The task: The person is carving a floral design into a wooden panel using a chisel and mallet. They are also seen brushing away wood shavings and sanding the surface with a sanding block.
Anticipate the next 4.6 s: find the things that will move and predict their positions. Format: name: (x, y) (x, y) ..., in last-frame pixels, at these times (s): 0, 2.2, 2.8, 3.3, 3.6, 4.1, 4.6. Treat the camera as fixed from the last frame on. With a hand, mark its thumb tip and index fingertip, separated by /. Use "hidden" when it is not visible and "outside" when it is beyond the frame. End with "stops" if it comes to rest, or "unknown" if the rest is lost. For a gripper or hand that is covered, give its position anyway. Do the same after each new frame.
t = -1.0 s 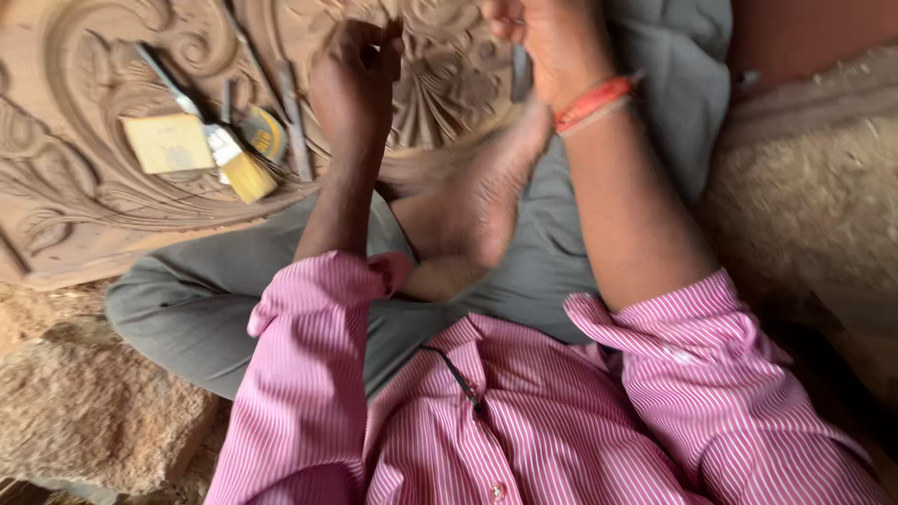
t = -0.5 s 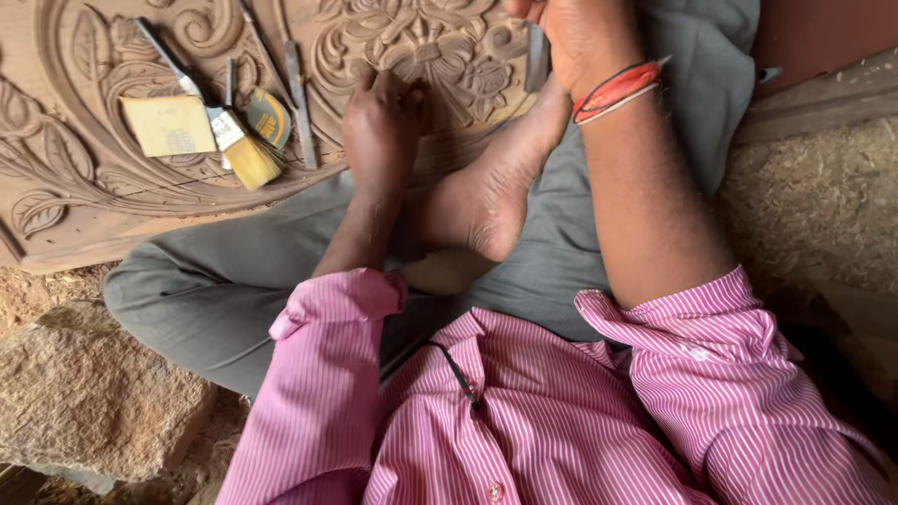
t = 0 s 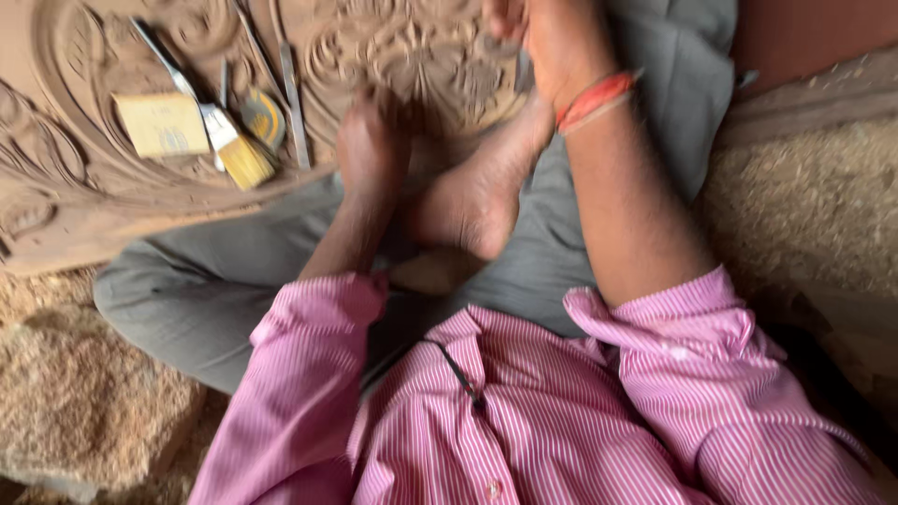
small folded piece of sandpaper: hidden (401, 84) (412, 101) (404, 126) hidden hidden hidden
left hand: (408, 103)/(393, 104) (410, 87)/(399, 90) (269, 118)/(256, 87) (256, 93)/(262, 102) (278, 92)/(286, 94) (291, 95)/(285, 85) (304, 89)/(301, 76)
right hand: outside outside/(471, 4) (413, 99)/(408, 93) (402, 111)/(400, 120) (405, 94)/(404, 101) (399, 97)/(403, 101) (410, 104)/(409, 95)

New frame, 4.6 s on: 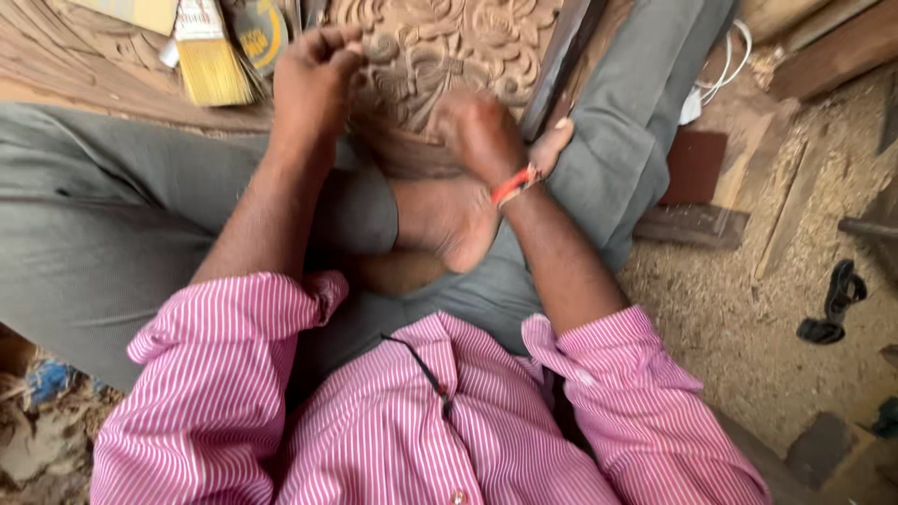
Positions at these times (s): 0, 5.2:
left hand: (359, 45)/(365, 33) (435, 118)/(426, 118)
right hand: (441, 119)/(443, 111) (525, 64)/(517, 67)

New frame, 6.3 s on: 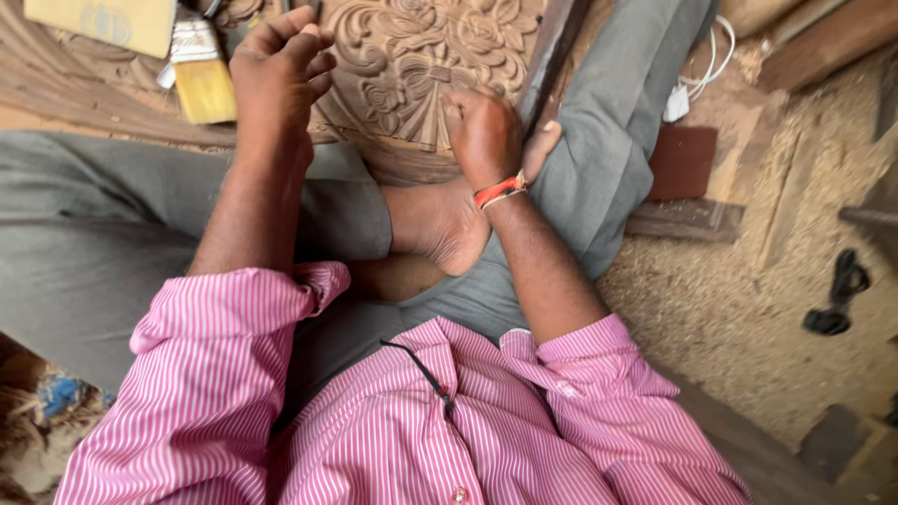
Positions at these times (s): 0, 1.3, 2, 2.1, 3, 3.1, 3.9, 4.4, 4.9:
left hand: (320, 25)/(317, 8) (338, 45)/(337, 35) (342, 46)/(341, 34) (341, 48)/(342, 37) (344, 49)/(345, 41) stops
right hand: (452, 109)/(452, 101) (434, 76)/(419, 72) (426, 76)/(423, 78) (436, 76)/(432, 76) (434, 60)/(425, 57) (421, 74)/(413, 63) (436, 71)/(420, 58) (411, 87)/(408, 85) (475, 67)/(470, 62)

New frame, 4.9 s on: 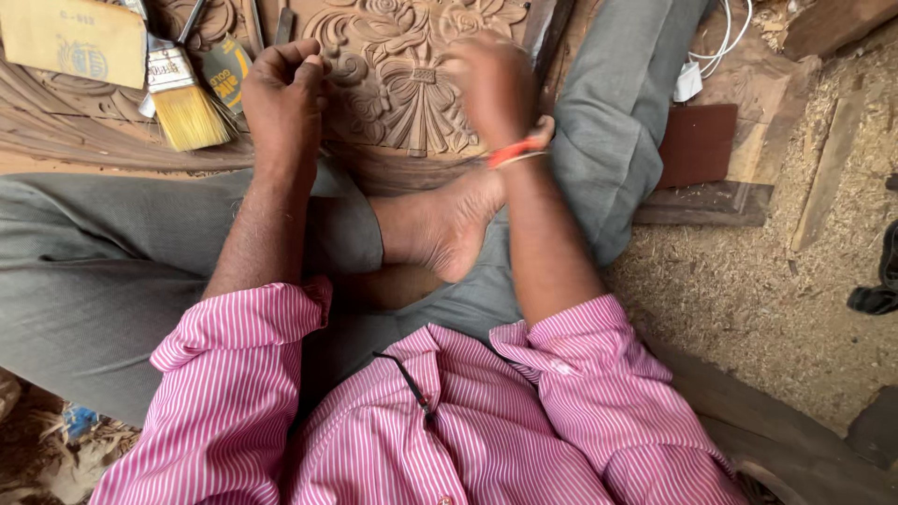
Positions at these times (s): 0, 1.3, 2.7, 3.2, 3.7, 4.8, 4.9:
small folded piece of sandpaper: hidden (444, 72) (473, 101) (457, 119) (449, 110) (471, 128) (464, 122)
left hand: (315, 58)/(314, 47) (327, 60)/(331, 53) (330, 56)/(331, 47) (326, 62)/(327, 53) (326, 50)/(327, 41) stops
right hand: (455, 58)/(448, 53) (447, 68)/(462, 64) (481, 93)/(482, 97) (460, 108)/(474, 114) (451, 99)/(465, 98) (465, 123)/(474, 113) (476, 104)/(479, 102)

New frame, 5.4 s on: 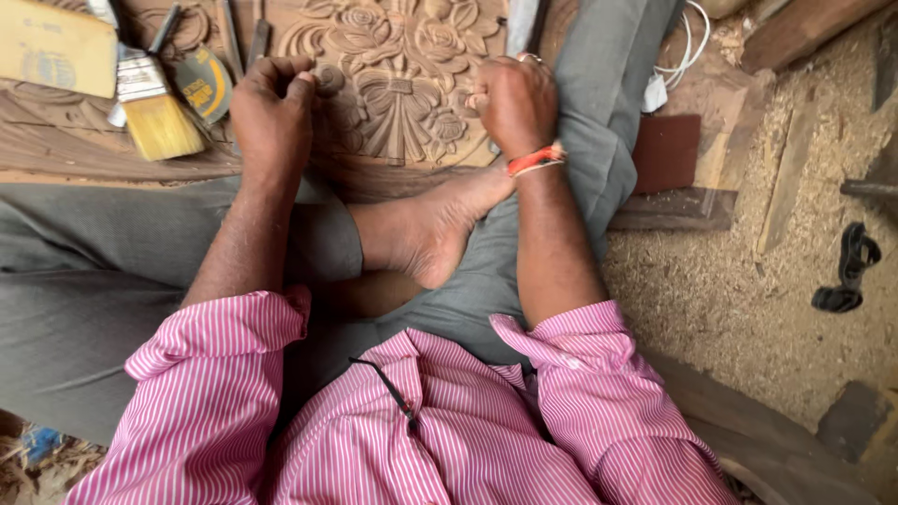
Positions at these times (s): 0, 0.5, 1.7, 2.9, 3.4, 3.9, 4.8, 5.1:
small folded piece of sandpaper: (471, 104) (443, 124) (411, 101) (406, 105) (411, 129) (409, 103) (404, 44) (343, 8)
left hand: (307, 68)/(304, 58) (307, 70)/(306, 59) (310, 68)/(307, 61) (319, 70)/(314, 65) (304, 68)/(303, 60) (246, 50)/(242, 37) (299, 57)/(283, 28) (298, 63)/(276, 34)
right hand: (467, 96)/(476, 93) (446, 110)/(453, 107) (409, 98)/(424, 97) (414, 101)/(421, 109) (417, 115)/(427, 125) (427, 107)/(434, 120) (396, 34)/(411, 38) (341, 9)/(364, 8)

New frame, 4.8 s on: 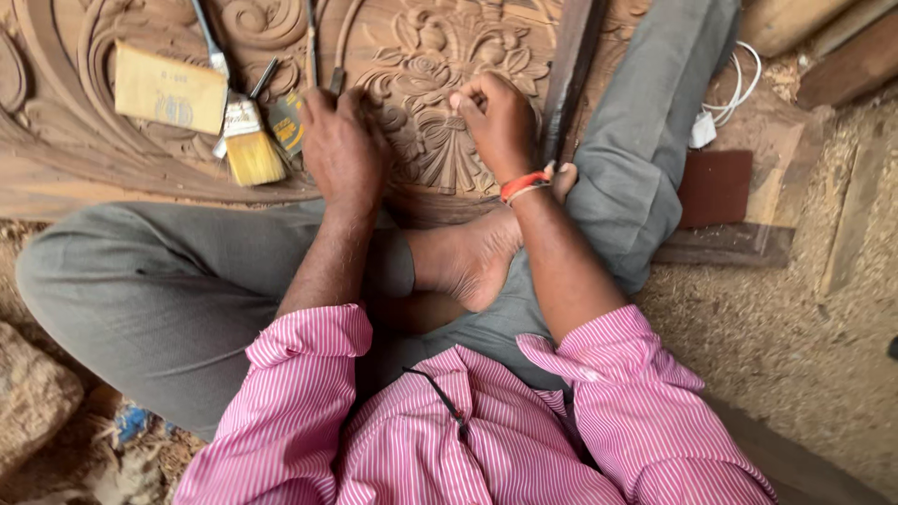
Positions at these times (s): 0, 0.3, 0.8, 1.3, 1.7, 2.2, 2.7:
small folded piece of sandpaper: (457, 107) (407, 77) (408, 89) (423, 98) (433, 98) (427, 93) (433, 89)
left hand: (367, 118)/(356, 95) (366, 122)/(350, 100) (363, 126)/(353, 91) (376, 138)/(375, 91) (388, 145)/(383, 110) (391, 144)/(379, 105) (404, 144)/(382, 110)
right hand: (451, 98)/(464, 102) (405, 78)/(424, 76) (414, 88)/(436, 84) (407, 90)/(436, 90) (424, 90)/(443, 92) (425, 92)/(444, 91) (434, 81)/(450, 88)

